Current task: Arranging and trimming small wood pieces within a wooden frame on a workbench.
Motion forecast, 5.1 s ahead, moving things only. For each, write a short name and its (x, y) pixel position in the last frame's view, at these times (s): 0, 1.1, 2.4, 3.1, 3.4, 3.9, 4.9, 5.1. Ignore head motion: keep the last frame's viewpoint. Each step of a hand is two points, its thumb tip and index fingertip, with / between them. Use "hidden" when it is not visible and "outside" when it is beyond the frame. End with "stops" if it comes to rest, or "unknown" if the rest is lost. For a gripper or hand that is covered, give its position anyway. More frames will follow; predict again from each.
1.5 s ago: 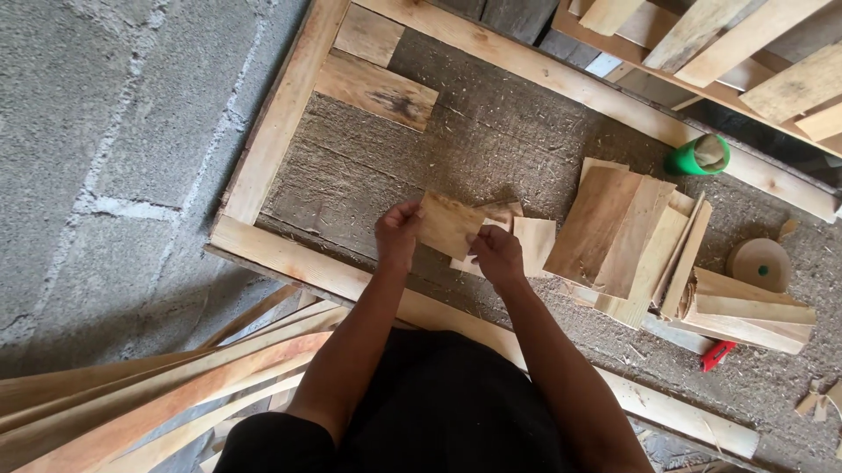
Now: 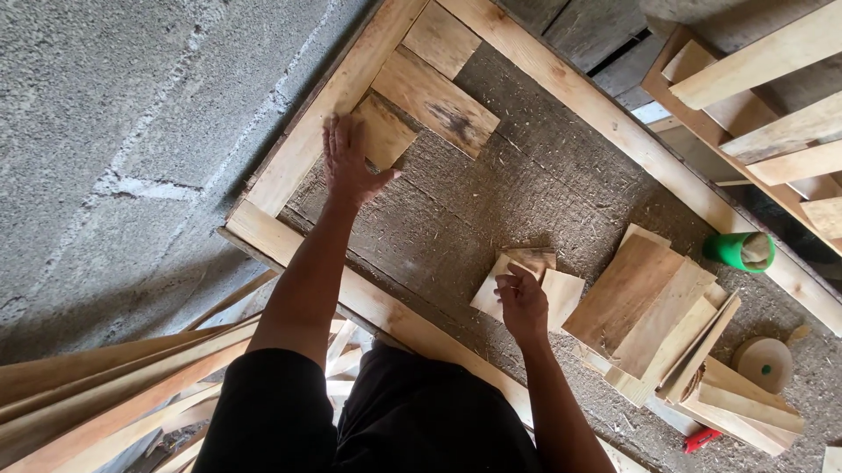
long reddish-brown wood piece: (621, 293) (621, 293) (621, 293) (621, 293) (621, 293) (626, 285) (541, 240) (494, 230)
left hand: (400, 171)/(360, 119) (410, 166)/(362, 117) (410, 166)/(363, 116) (413, 162)/(364, 117) (410, 159)/(358, 113) (454, 241)/(451, 237) (522, 290)/(524, 275) (485, 270)/(486, 262)
right hand: (502, 280)/(509, 267) (502, 283)/(507, 268) (503, 284)/(512, 269) (506, 288)/(514, 271) (531, 291)/(539, 275) (611, 333)/(666, 335) (580, 309)/(574, 308) (551, 295)/(545, 294)

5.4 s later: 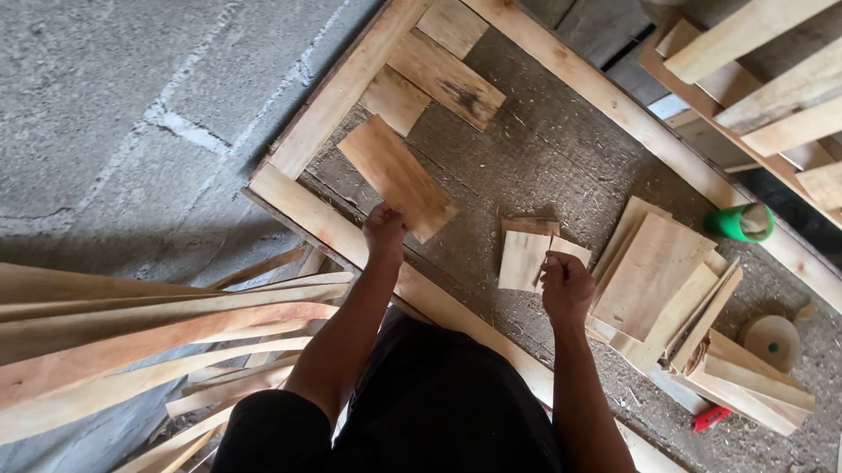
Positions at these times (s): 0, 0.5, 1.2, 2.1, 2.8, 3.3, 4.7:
long reddish-brown wood piece: (397, 177) (385, 166) (387, 161) (387, 153) stops
left hand: (403, 207)/(401, 203) (393, 190)/(393, 190) (346, 156)/(334, 134) (342, 149)/(334, 120) (346, 153)/(340, 142) (367, 166)/(356, 145) (403, 182)/(387, 146)
right hand: (552, 259)/(547, 255) (536, 262)/(534, 257) (436, 217)/(444, 201) (425, 202)/(426, 183) (427, 202)/(429, 183) (431, 204)/(438, 185) (514, 255)/(520, 234)

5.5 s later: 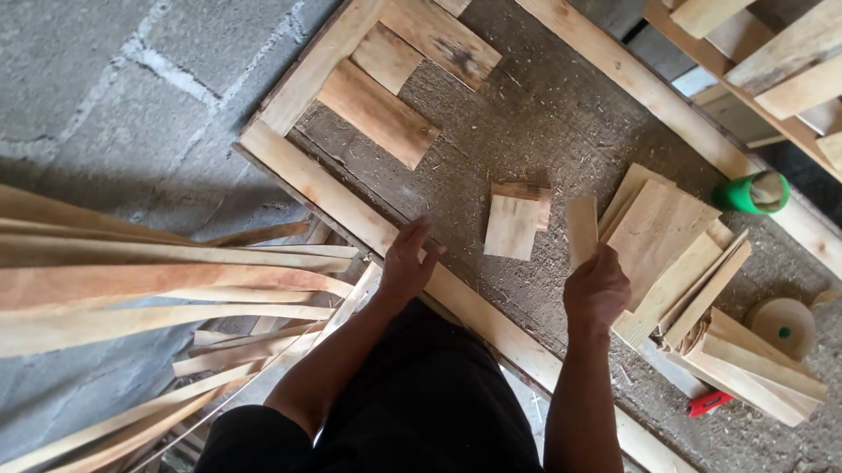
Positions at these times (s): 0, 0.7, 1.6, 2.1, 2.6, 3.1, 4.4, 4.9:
small pale wood piece: (583, 230) (442, 202) (356, 158) (330, 141) (318, 138) (314, 136) (322, 124) (322, 124)
left hand: (440, 247)/(429, 220) (415, 207)/(413, 200) (287, 156)/(282, 140) (269, 160)/(267, 139) (273, 157)/(276, 144) (273, 160)/(276, 143) (271, 153)/(266, 136) (333, 125)/(318, 98)
right hand: (594, 255)/(597, 246) (500, 208)/(491, 208) (374, 175)/(374, 181) (348, 158)/(351, 159) (338, 157)/(344, 156) (338, 157)/(345, 160) (351, 157)/(360, 157) (404, 174)/(437, 122)

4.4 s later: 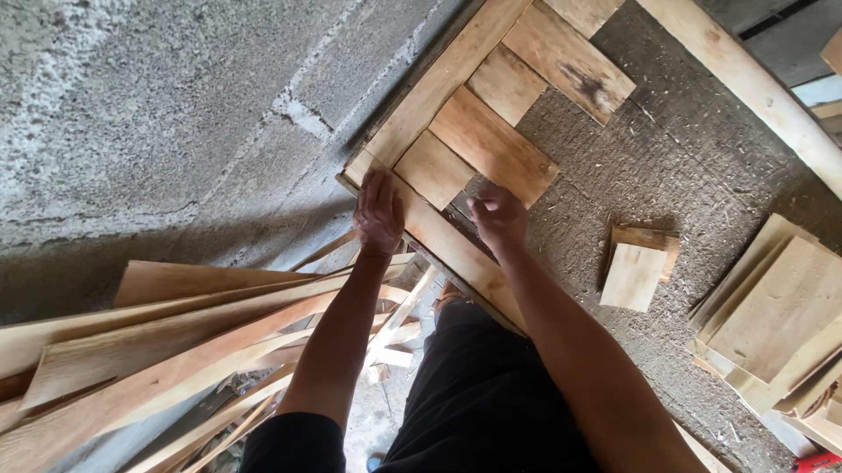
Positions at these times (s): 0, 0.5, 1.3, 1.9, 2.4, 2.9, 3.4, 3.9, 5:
small tan square wood piece: (507, 84) (507, 84) (507, 84) (507, 84) (525, 92) (525, 93) (527, 93) (526, 93) (533, 95)
long reddish-brown wood piece: (493, 146) (493, 149) (496, 148) (510, 152) stops
left hand: (394, 192)/(388, 172) (458, 165)/(445, 135) (457, 150)/(446, 121) (510, 135)/(506, 102) (544, 123)/(519, 75) (542, 121)/(519, 76) (544, 123)/(518, 77) (542, 122)/(520, 78) (547, 95)/(536, 55)
right hand: (471, 197)/(477, 195) (525, 218)/(569, 167) (529, 214)/(562, 166) (544, 215)/(586, 169) (543, 220)/(587, 176) (543, 220)/(587, 175) (544, 220)/(588, 175) (545, 220)/(588, 177) (586, 195)/(607, 165)

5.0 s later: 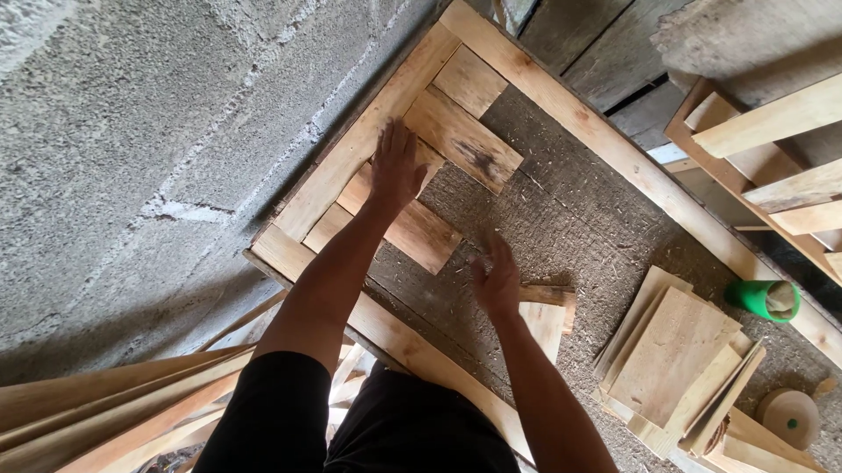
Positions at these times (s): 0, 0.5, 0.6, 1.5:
right hand: (468, 259)/(486, 229) (491, 226)/(505, 188) (487, 224)/(504, 189) (487, 236)/(513, 203)

